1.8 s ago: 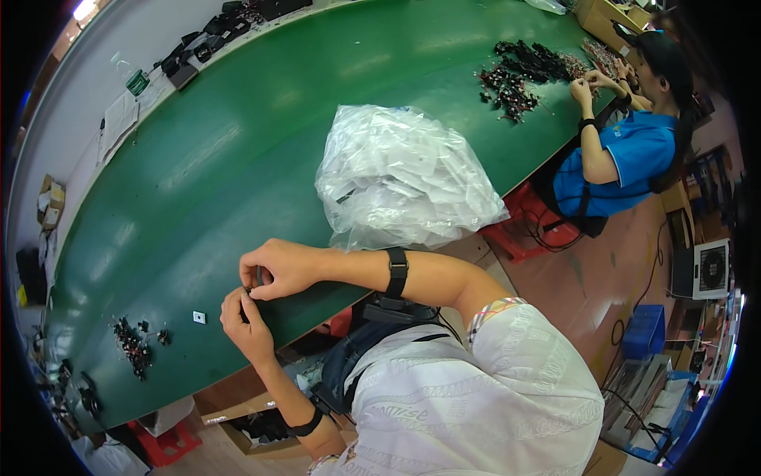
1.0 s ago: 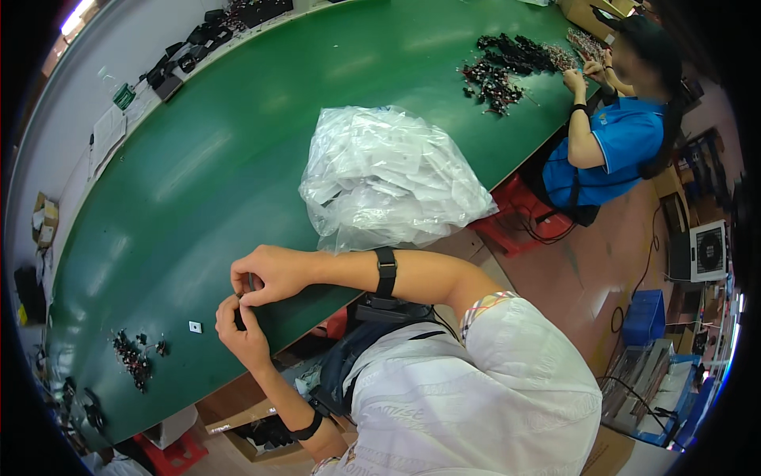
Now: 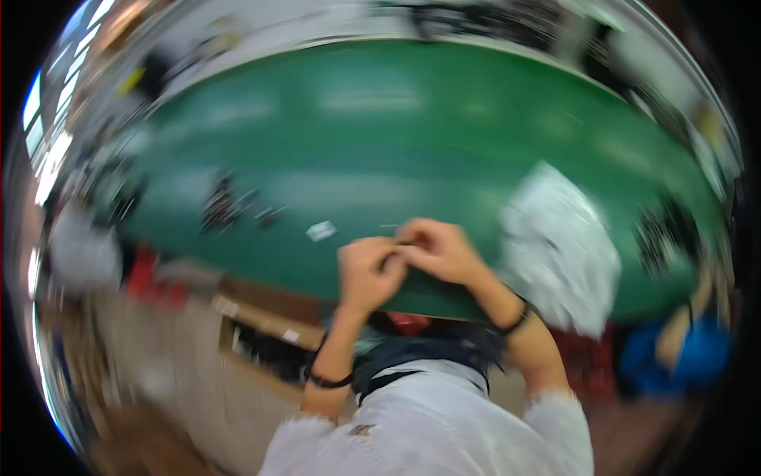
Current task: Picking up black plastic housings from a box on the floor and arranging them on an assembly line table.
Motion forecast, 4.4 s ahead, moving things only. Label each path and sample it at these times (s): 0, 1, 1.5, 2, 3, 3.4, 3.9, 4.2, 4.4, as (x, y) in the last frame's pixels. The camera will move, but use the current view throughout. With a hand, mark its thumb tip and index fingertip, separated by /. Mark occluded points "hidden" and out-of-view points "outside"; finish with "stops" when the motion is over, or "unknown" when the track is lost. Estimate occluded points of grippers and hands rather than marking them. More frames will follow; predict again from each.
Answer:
bunch of small black components with red wires: (220, 205) (220, 205) (220, 205) (244, 172) (266, 217) (269, 225) (287, 239) (307, 237) (321, 226)
small white square plate: (321, 231) (321, 231) (321, 231) (321, 231) (321, 231) (321, 231) (321, 231) (326, 229) (342, 217)
small black wired component: (268, 217) (268, 217) (268, 217) (268, 217) (288, 222) hidden hidden hidden hidden
small black wired component: hidden (442, 231) (429, 241) (430, 237) (418, 239) (418, 243) (422, 244) (417, 244) (428, 246)
left hand: (396, 255)/(391, 250) (312, 292)/(312, 290) (246, 218)/(199, 206) (269, 182)/(244, 158) (289, 215)/(266, 199) (280, 218)/(271, 209) (314, 241)/(289, 223) (338, 236)/(309, 222) (353, 222)/(326, 210)
right hand: (397, 252)/(398, 242) (441, 213)/(436, 211) (432, 224)/(428, 220) (433, 226)/(430, 221) (421, 233)/(418, 226) (420, 234)/(418, 228) (422, 231)/(420, 226) (419, 232)/(417, 226) (427, 227)/(424, 224)

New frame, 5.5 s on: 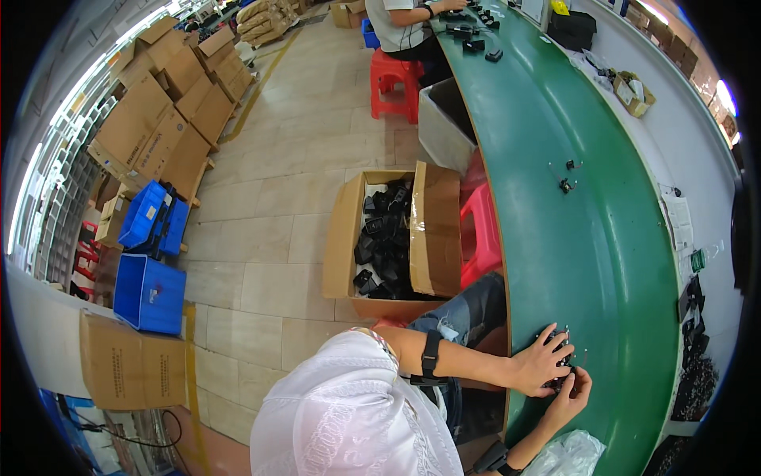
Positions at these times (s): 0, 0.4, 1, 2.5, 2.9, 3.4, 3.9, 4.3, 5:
small white square plate: hidden hidden hidden (575, 392) (575, 392) (575, 392) (575, 392) (573, 402) (574, 415)
small black wired component: (565, 186) (565, 186) (565, 186) (565, 186) (565, 186) (558, 177) (566, 273) hidden hidden
right hand: (574, 374)/(577, 369) (577, 375)/(577, 370) (565, 380)/(575, 371) (569, 367)/(586, 363) (566, 386)/(578, 374) (553, 399)/(565, 391) (549, 404)/(567, 393) (558, 406)/(568, 404) (555, 413)/(570, 398)

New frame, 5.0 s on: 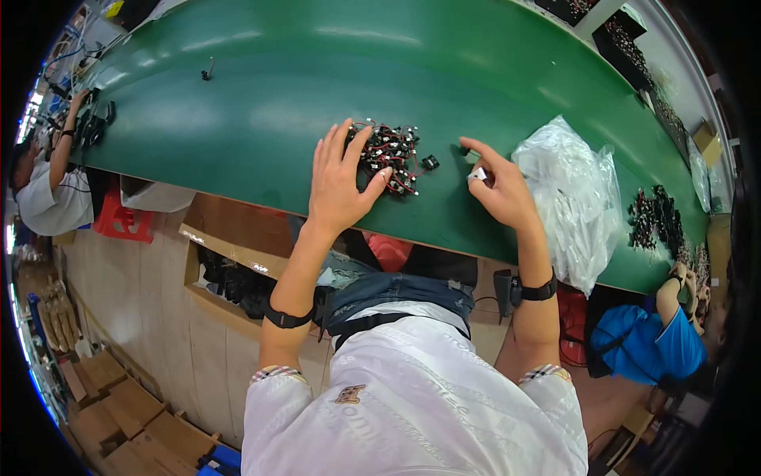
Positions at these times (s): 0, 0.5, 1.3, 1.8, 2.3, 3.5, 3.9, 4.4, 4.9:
small white square plate: (479, 175) (484, 139) (406, 112) (364, 115) (476, 32) (441, 50) (436, 47) (437, 48) (435, 42)
left hand: (386, 173)/(367, 129) (365, 162)/(343, 124) (348, 149)/(340, 130) (348, 145)/(339, 125) (352, 144)/(344, 122) (337, 155)/(336, 135) (337, 153)/(337, 135) (336, 154)/(336, 138) (263, 98)/(247, 78)
right hand: (474, 180)/(464, 154) (478, 145)/(478, 131) (417, 110)/(411, 102) (381, 101)/(371, 95) (481, 30)/(478, 27) (449, 48)/(458, 44) (446, 39)/(443, 34) (446, 58)/(441, 47) (449, 173)/(456, 133)

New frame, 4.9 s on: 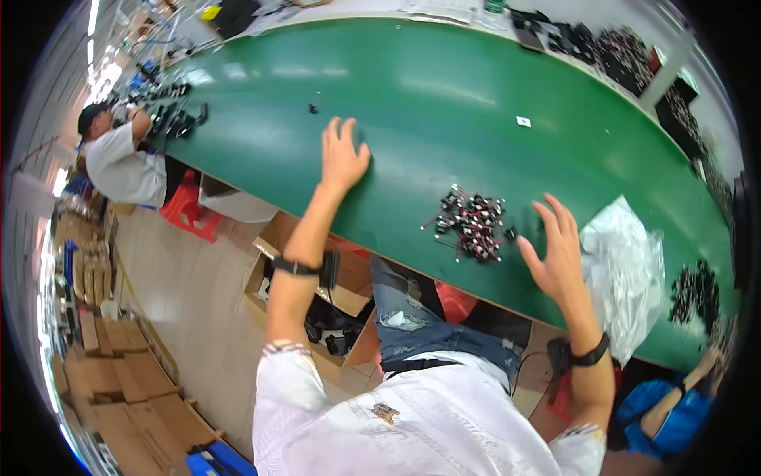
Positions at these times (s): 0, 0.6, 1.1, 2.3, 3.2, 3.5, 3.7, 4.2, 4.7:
bunch of small black components with red wires: (471, 223) (471, 223) (444, 215) stops
left hand: (361, 145)/(348, 123) (432, 175)/(423, 154) (444, 227)/(427, 200) (338, 312)/(316, 311) (342, 315)/(319, 310) (349, 314)/(329, 310) (350, 314)/(330, 309) (351, 315)/(335, 309) (335, 317)/(326, 313)
right hand: (521, 243)/(531, 208) (500, 245)/(519, 196) (465, 213)/(467, 171) (376, 244)/(350, 216) (379, 242)/(351, 214) (380, 244)/(355, 215) (380, 248)/(355, 218) (381, 246)/(358, 214) (373, 247)/(350, 217)

